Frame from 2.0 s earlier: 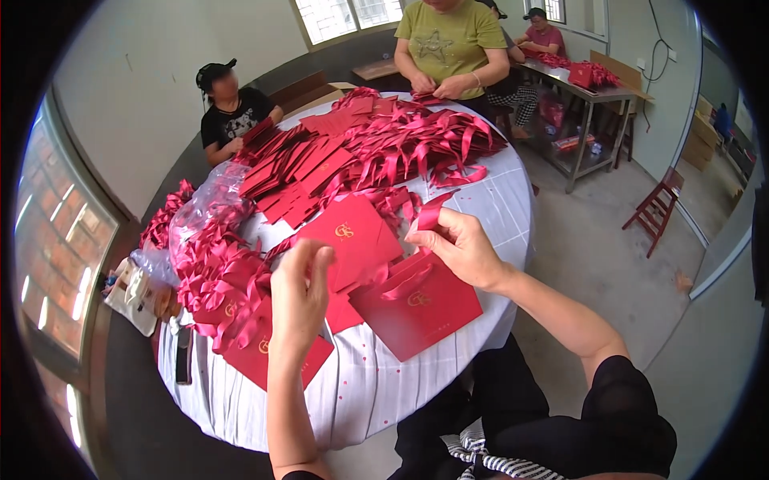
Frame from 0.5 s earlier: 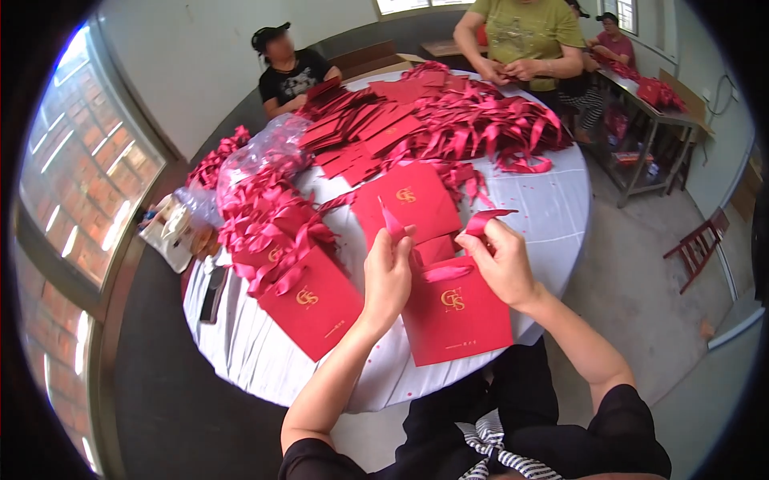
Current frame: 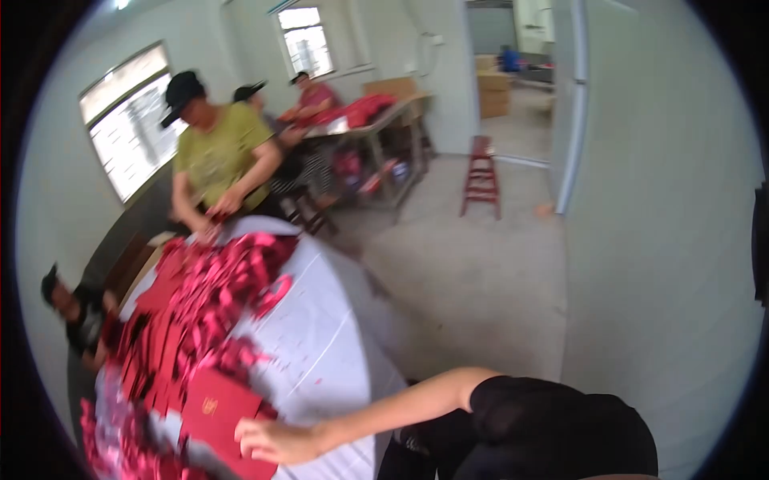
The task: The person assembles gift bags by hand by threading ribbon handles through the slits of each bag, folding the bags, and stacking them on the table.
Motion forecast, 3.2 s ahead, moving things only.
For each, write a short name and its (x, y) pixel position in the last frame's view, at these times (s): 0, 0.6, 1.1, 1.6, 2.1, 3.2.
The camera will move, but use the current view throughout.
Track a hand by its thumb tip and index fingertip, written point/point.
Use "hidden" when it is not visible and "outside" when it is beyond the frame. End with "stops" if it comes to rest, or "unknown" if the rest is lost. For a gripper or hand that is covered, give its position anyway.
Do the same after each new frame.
red gift bag with gold logo: (220, 414) (220, 414) (218, 410) (222, 405) (216, 391) (253, 438)
right hand: (256, 457)/(251, 453) (264, 450)/(263, 452) (232, 397)/(231, 380) (244, 395)/(239, 367) (227, 370)/(227, 354) (251, 418)/(224, 405)

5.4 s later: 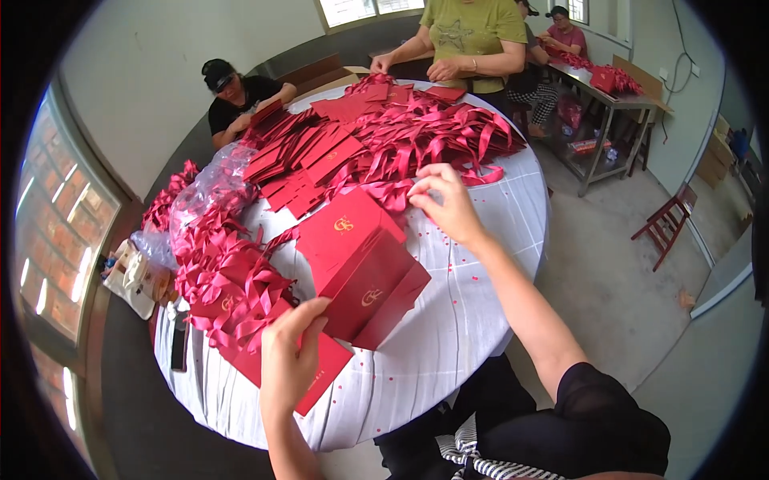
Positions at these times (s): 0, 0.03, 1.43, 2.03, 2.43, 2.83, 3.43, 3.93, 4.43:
red gift bag with gold logo: (370, 294) (369, 292) (373, 286) (378, 282) (382, 301) (377, 305) (386, 306) stops
pink satin ribbon: (408, 197) (407, 200) (406, 259) (422, 255) (436, 256) (428, 285) (418, 325) (408, 337) (374, 308)
left hand: (321, 321)/(325, 301) (321, 316)/(325, 297) (351, 308)/(349, 285) (355, 307)/(357, 286) (351, 316)/(355, 294) (359, 319)/(344, 295) (352, 319)/(347, 303) (357, 325)/(354, 312) (361, 320)/(366, 307)
right hand: (412, 200)/(415, 193) (412, 198)/(414, 191) (372, 302)/(376, 298) (371, 295)/(371, 286) (378, 306)/(380, 285) (367, 302)/(370, 294) (360, 297)/(362, 295) (336, 279)/(340, 274) (277, 238)/(285, 240)

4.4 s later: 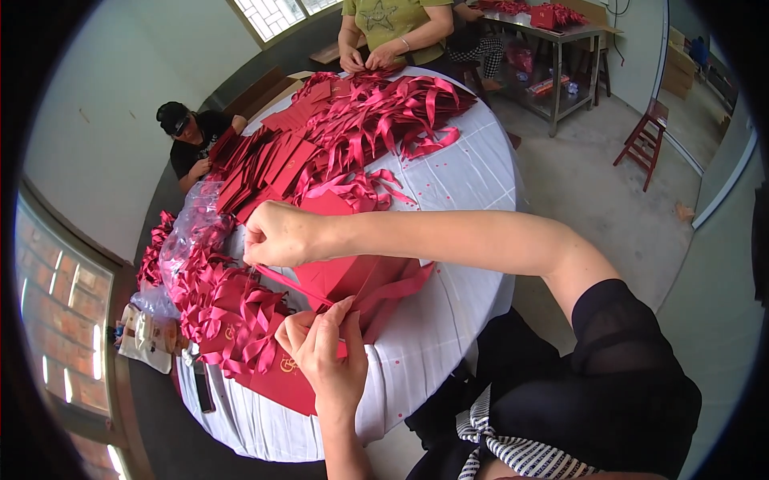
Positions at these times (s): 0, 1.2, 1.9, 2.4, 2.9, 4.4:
red gift bag with gold logo: (373, 295) (371, 278) (361, 287) (360, 292) (366, 285) (386, 289)
pink satin ribbon: (361, 301) (382, 306) (371, 276) (369, 293) (396, 288) (415, 275)
left hand: (348, 316)/(347, 302) (350, 270)/(346, 257) (326, 276)/(325, 261) (336, 281)/(336, 262) (357, 289)/(356, 265) (374, 282)/(371, 275)
right hand: (251, 261)/(259, 261) (391, 310)/(391, 303) (439, 239)/(427, 229) (363, 272)/(368, 291) (369, 268)/(386, 289) (371, 257)/(377, 251)

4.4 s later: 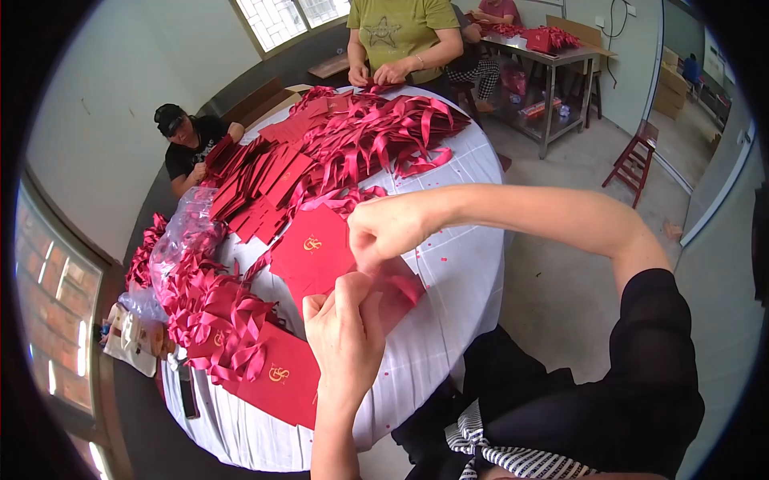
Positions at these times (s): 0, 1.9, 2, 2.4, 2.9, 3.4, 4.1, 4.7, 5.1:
red gift bag with gold logo: (379, 300) (357, 292) (360, 292) (382, 297) (379, 298) (377, 298) (363, 311) (371, 304) (387, 319)
pink satin ribbon: (406, 288) (373, 217) (376, 215) (382, 238) (359, 254) (366, 246) (359, 304) (361, 292) (360, 289)
left hand: (366, 293)/(364, 286) (342, 305)/(349, 295) (337, 303)/(347, 294) (350, 306)/(359, 275) (360, 306)/(369, 290) (353, 290)/(350, 274) (289, 292)/(297, 287) (330, 294)/(330, 315) (319, 293)/(318, 304)
right hand: (364, 269)/(369, 264) (360, 229)/(346, 242) (359, 228)/(343, 242) (383, 265)/(358, 255) (332, 227)/(336, 231) (374, 275)/(357, 270) (364, 248)/(363, 268) (359, 239)/(360, 256) (359, 232)/(359, 251)

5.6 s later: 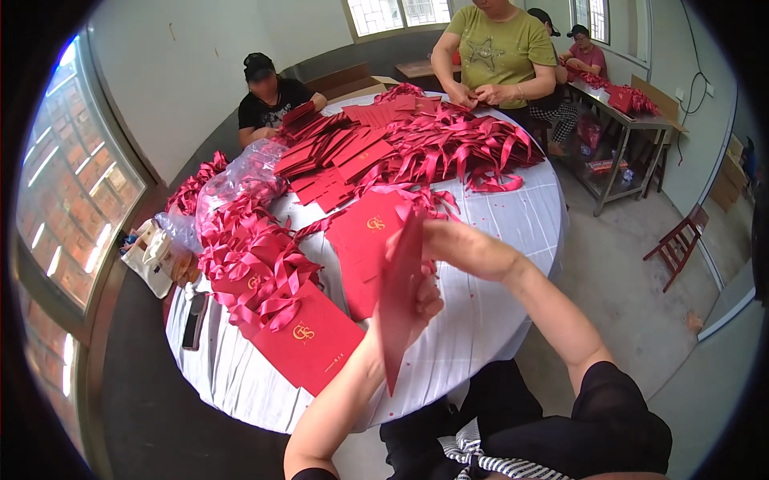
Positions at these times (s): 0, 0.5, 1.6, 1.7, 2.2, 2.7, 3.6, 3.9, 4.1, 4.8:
red gift bag with gold logo: (402, 294) (439, 276) (429, 306) (426, 305) (400, 280) (389, 294) (392, 290) (398, 289) (397, 289) (404, 274)
pink satin ribbon: (421, 258) (413, 218) (396, 284) (390, 282) (389, 228) (381, 241) (386, 236) stops
pink satin ribbon: hidden hidden hidden hidden hidden (450, 214) (430, 280) (459, 280) (458, 280) (466, 279)
left hand: (405, 267)/(417, 272) (338, 266)/(338, 260) (399, 309)/(409, 293) (407, 306)/(409, 297) (346, 284)/(342, 277) (343, 294)/(337, 292) (341, 292)/(346, 281) (347, 293)/(354, 284) (348, 294)/(355, 285) (375, 306)/(372, 287)
right hand: (426, 242)/(394, 240) (443, 258)/(441, 240) (449, 293)/(449, 284) (454, 293)/(454, 287) (472, 221)/(462, 204) (466, 226)/(458, 223) (390, 277)/(386, 272) (378, 286)/(377, 278) (380, 292)/(379, 285) (393, 298)/(399, 295)

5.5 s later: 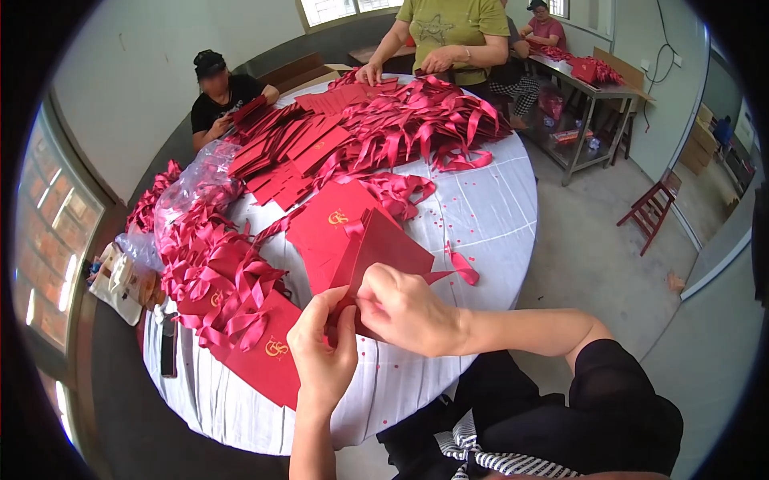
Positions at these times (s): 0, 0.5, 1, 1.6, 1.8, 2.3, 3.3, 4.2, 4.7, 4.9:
red gift bag with gold logo: (382, 270) (400, 273) (398, 309) (402, 295) (408, 295) (406, 300) (405, 297) (417, 291) stops
pink satin ribbon: (354, 228) (372, 228) hidden hidden hidden hidden (432, 241) (428, 241) (420, 226) (424, 227)
pink satin ribbon: (445, 271) (454, 268) (467, 313) (431, 310) (438, 308) (436, 306) (350, 292) (461, 292) (418, 311) (421, 317)
left hand: (347, 311)/(345, 294) (351, 315)/(352, 296) (364, 316)/(347, 305) (373, 321)/(368, 316) (373, 319)/(373, 300) (371, 323)/(381, 299) (370, 320)/(379, 303) (398, 287)/(403, 273) (390, 270)/(395, 253) (396, 272)/(403, 258)
right hand: (363, 304)/(372, 295) (365, 305)/(364, 279) (375, 299)/(382, 299) (336, 264)/(344, 263) (322, 251)/(331, 258) (352, 293)/(381, 280) (398, 332)/(421, 313) (532, 276)/(529, 270) (445, 278)/(432, 285) (435, 275)/(429, 283)

